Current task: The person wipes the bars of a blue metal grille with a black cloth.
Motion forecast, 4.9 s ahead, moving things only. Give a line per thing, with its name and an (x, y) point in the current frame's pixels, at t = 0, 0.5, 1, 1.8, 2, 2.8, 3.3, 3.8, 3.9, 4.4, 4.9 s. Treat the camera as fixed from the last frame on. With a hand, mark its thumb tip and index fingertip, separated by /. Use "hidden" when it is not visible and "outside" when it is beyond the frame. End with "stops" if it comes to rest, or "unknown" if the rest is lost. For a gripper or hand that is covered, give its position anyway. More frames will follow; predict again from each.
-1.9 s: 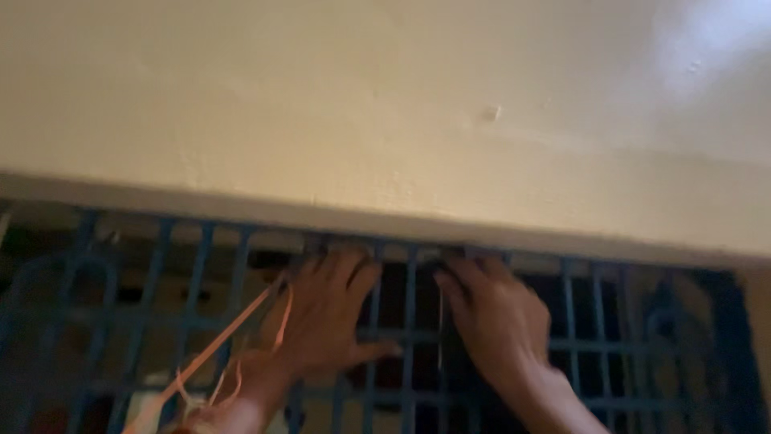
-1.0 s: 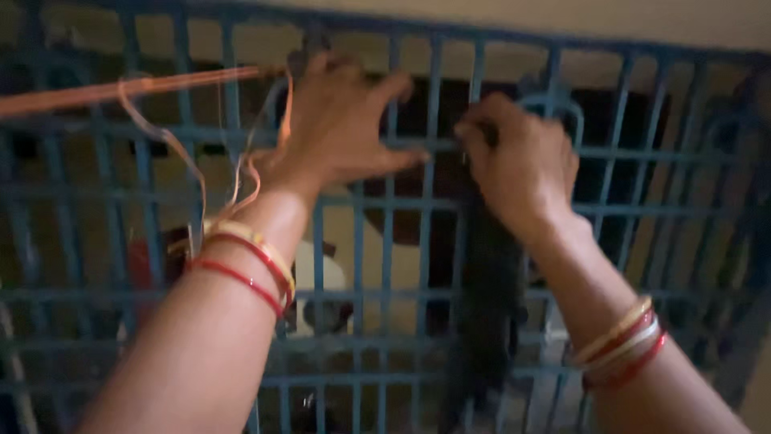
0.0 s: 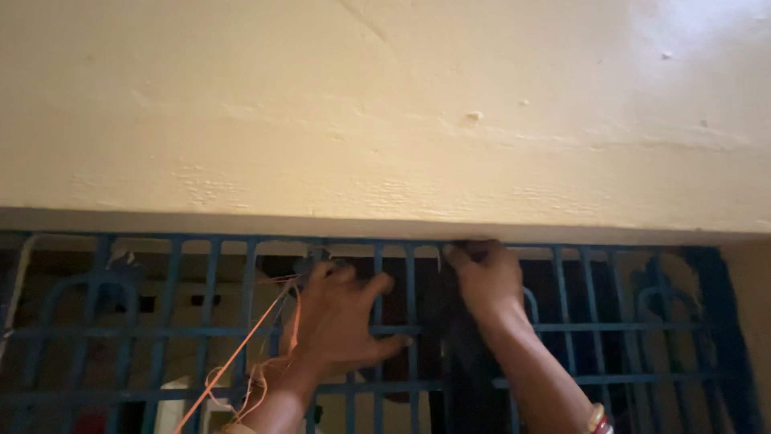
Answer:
black cloth: (464, 356) (448, 382) (470, 426) (424, 407) (423, 429) (423, 418) (393, 415) (420, 428) outside (480, 433) outside
left hand: (403, 344)/(388, 286) (409, 347)/(390, 281) (401, 348)/(384, 291) (380, 359)/(374, 243) (369, 389)/(380, 267) (373, 373)/(360, 263) (360, 367)/(355, 253) (378, 368)/(357, 259) (375, 365)/(354, 259) (368, 363)/(360, 256) (374, 369)/(357, 277)
right hand: (452, 254)/(468, 249) (447, 322)/(456, 312) (456, 343)/(432, 315) (398, 280)/(423, 252) (400, 299)/(423, 292) (400, 332)/(387, 328) (370, 284)/(372, 266) (389, 346)/(389, 321) (364, 349)/(359, 320) (444, 350)/(429, 329) (503, 349)/(502, 317)

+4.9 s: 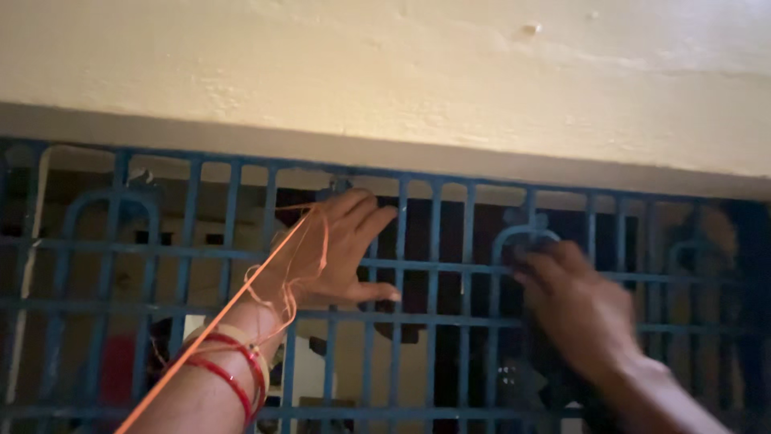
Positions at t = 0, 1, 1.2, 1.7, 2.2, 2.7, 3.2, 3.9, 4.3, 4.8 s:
black cloth: (554, 374) (497, 375) (459, 416) (480, 406) (459, 397) (465, 418) (499, 391) (476, 413) (456, 426) (567, 415)
left hand: (397, 297)/(383, 209) (428, 275)/(383, 256) (431, 272)/(388, 247) (430, 267)/(384, 247) (430, 272)/(386, 251) (424, 268)/(383, 257) (425, 269)/(381, 267) (422, 268)/(384, 254) stops
right hand: (526, 288)/(527, 258) (507, 279)/(512, 270) (482, 297)/(486, 293) (465, 305)/(472, 296) (441, 300)/(447, 294) (445, 331)/(452, 328) (504, 295)/(490, 298) (461, 313)/(466, 305) (428, 347)/(411, 310) (527, 334)/(524, 307)

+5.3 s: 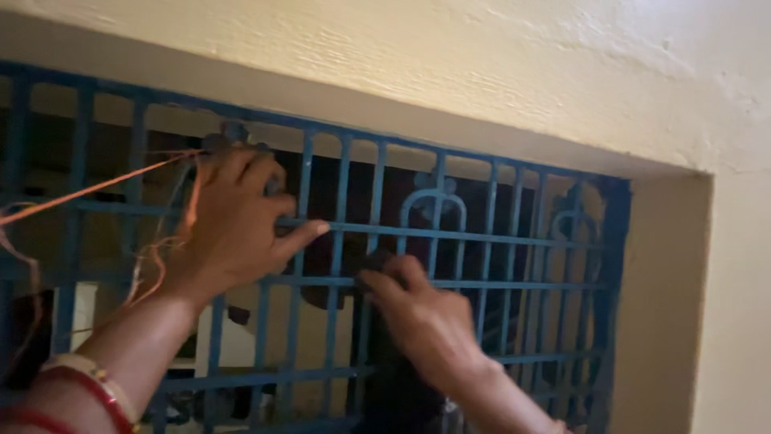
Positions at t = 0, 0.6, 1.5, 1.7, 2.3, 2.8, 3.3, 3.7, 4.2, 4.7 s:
black cloth: (398, 374) (456, 309) (436, 312) (372, 302) (414, 337) (412, 330) (408, 336) (398, 359) (412, 371) (364, 375)
left hand: (323, 233)/(287, 213) (322, 209)/(288, 214) (349, 173)/(334, 143) (350, 172)/(330, 142) (348, 167)/(315, 132) (331, 199)/(316, 148) (320, 196)/(302, 162) (290, 193)/(296, 178) (288, 188)/(310, 165) (280, 184)/(292, 173)
right hand: (384, 308)/(371, 284) (437, 203)/(440, 183) (410, 215)/(409, 200) (370, 162)/(394, 159) (350, 200)/(353, 180) (378, 185)/(366, 176) (371, 198)/(363, 181) (372, 222)/(366, 204) (402, 251)/(393, 229) (364, 214)/(368, 197)

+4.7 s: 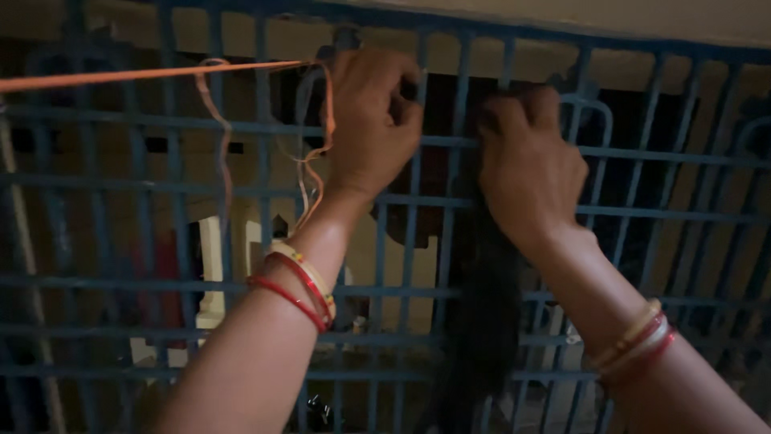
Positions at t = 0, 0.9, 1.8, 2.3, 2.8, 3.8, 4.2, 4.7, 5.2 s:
black cloth: (484, 295) (517, 282) (665, 314) (555, 281) (752, 263) (627, 301) (617, 303) (617, 296) (662, 278)
left hand: (399, 96)/(413, 80) (402, 89)/(417, 104) (459, 157)/(437, 111) (465, 156)/(436, 139) (470, 142)/(441, 138) (473, 141)/(440, 136) (516, 210)/(490, 94) (506, 222)/(479, 112) (508, 218)/(477, 121)
right hand: (488, 127)/(492, 107) (502, 84)/(517, 82) (686, 191)/(694, 184) (507, 157)/(506, 122) (587, 128)/(586, 87) (594, 97)/(593, 87) (617, 110)/(617, 100) (608, 102)/(603, 95) (623, 108)/(615, 104)

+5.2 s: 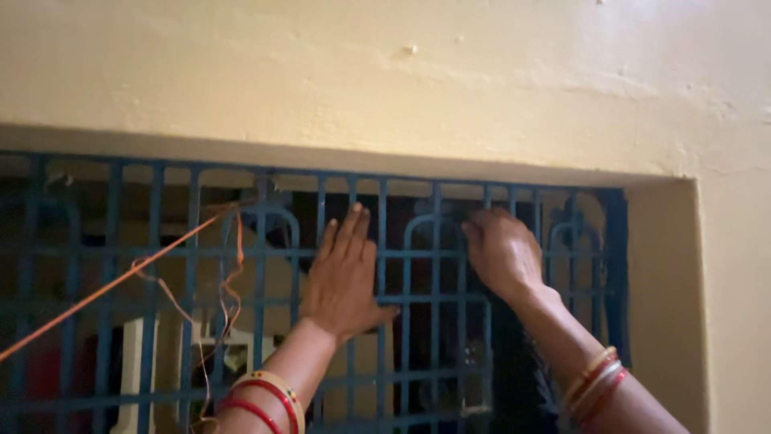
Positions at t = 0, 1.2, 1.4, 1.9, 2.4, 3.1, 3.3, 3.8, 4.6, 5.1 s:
black cloth: (516, 350) (415, 325) (407, 344) (495, 336) (418, 342) (497, 358) (580, 375) (540, 373) (545, 379) (597, 394)
left hand: (397, 311)/(367, 237) (385, 314)/(364, 213) (374, 309)/(346, 209) (369, 318)/(342, 211) (366, 319)/(345, 214) (372, 322)/(343, 216) (374, 317)/(348, 211) (412, 320)/(400, 229) (405, 322)/(405, 239) (401, 318)/(402, 236)
right hand: (468, 224)/(466, 219) (391, 206)/(394, 191) (384, 243)/(386, 218) (386, 212)/(365, 187) (403, 236)/(390, 222) (481, 269)/(468, 250) (531, 262)/(519, 242) (544, 267)/(533, 246) (550, 275)/(556, 261) (550, 279)/(556, 274)

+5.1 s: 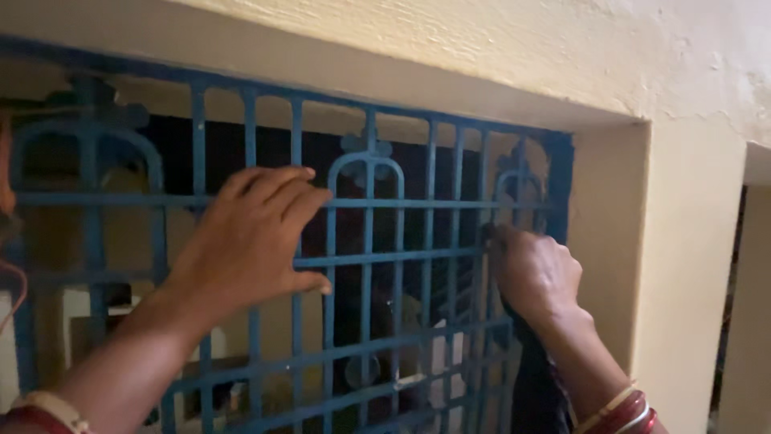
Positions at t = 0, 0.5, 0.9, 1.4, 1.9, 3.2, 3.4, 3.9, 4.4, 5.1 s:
black cloth: (532, 362) (512, 348) (528, 356) (454, 378) (447, 366) (427, 396) (504, 369) (387, 399) (420, 420) (443, 408)
right hand: (491, 243)/(495, 237) (488, 235)/(498, 234) (490, 235)/(497, 229) (443, 259)/(440, 245) (423, 264)/(419, 255) (407, 264)/(389, 249) (416, 238)/(389, 221) (409, 247)/(389, 235) (367, 296)/(350, 258) (421, 279)/(413, 253)

